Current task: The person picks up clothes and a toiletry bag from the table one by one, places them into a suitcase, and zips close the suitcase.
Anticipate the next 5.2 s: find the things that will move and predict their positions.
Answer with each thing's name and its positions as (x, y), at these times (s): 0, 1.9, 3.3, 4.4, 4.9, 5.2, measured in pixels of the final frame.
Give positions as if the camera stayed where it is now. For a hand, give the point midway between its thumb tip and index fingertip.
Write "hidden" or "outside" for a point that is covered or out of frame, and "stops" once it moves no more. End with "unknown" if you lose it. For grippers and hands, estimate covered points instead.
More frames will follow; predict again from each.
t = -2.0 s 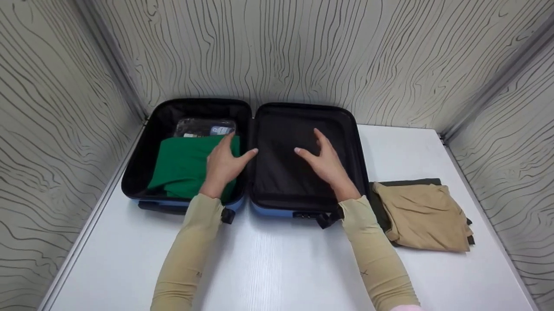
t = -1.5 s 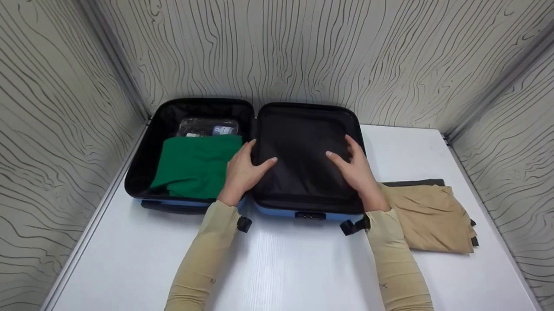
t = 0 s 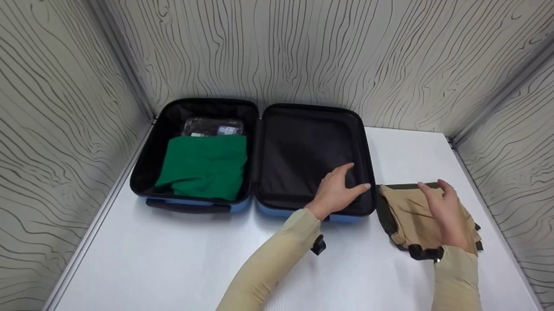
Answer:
folded tan garment: (424, 219) (424, 223) (426, 229) (431, 217) (427, 212) (426, 204)
left hand: (367, 181) (409, 252) (404, 252) (415, 229) (412, 221) (410, 209)
right hand: (438, 189) (455, 226) (456, 226) (469, 212) (463, 203) (466, 201)

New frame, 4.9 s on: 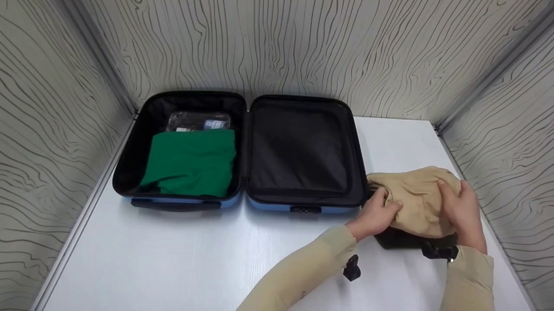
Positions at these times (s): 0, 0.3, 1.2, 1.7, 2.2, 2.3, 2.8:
folded tan garment: (418, 200) (416, 193) (395, 170) (376, 158) (356, 147) (353, 144) (333, 134)
left hand: (402, 209) (401, 197) (372, 175) (353, 163) (330, 150) (326, 148) (307, 136)
right hand: (451, 189) (453, 188) (433, 170) (414, 156) (396, 144) (392, 142) (375, 136)

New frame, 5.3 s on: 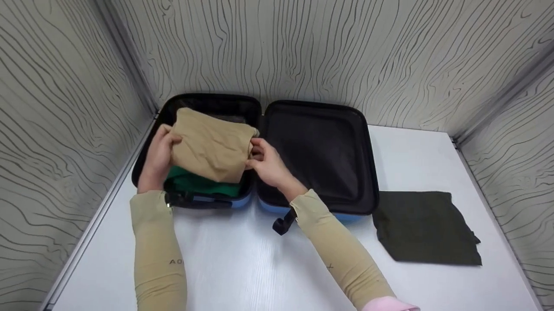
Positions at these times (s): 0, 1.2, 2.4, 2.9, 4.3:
folded tan garment: (212, 146) (208, 161) stops
left hand: (185, 144) (187, 168) (198, 147) (221, 138) (289, 153)
right hand: (254, 157) (241, 189) (258, 162) (276, 154) (370, 149)

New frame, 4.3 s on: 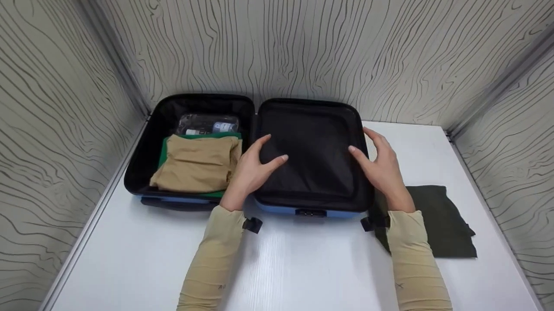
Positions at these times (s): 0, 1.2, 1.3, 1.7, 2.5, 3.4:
folded dark olive garment: (428, 221) (428, 221) (428, 221) (428, 221) (428, 221) (417, 220)
left hand: (283, 152) (351, 159) (358, 159) (371, 159) (405, 182) (399, 224)
right hand: (364, 145) (420, 163) unknown

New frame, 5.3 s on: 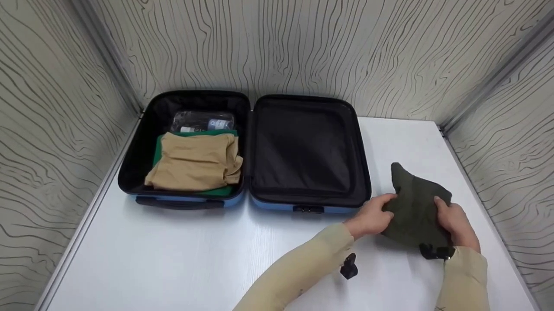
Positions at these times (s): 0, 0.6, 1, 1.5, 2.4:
folded dark olive garment: (416, 209) (408, 187) (398, 174) (377, 163) hidden
left hand: (402, 212) (388, 189) (376, 174) (355, 165) unknown
right hand: (448, 209) (441, 195) (432, 179) (411, 163) unknown

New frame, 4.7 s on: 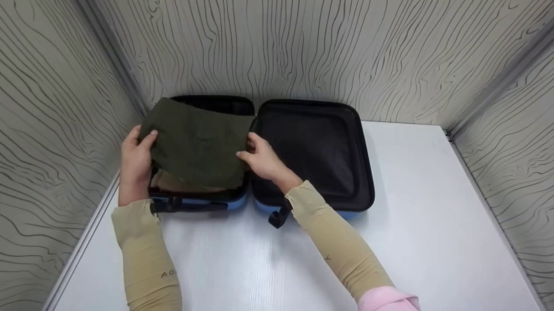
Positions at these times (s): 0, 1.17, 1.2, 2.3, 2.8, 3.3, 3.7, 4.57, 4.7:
folded dark olive garment: (199, 143) (203, 162) stops
left hand: (164, 136) (168, 161) (171, 162) (173, 163) (152, 170) (142, 182) stops
right hand: (246, 150) (239, 175) (239, 176) (250, 166) (293, 158) (346, 164) (371, 173) (365, 198) unknown

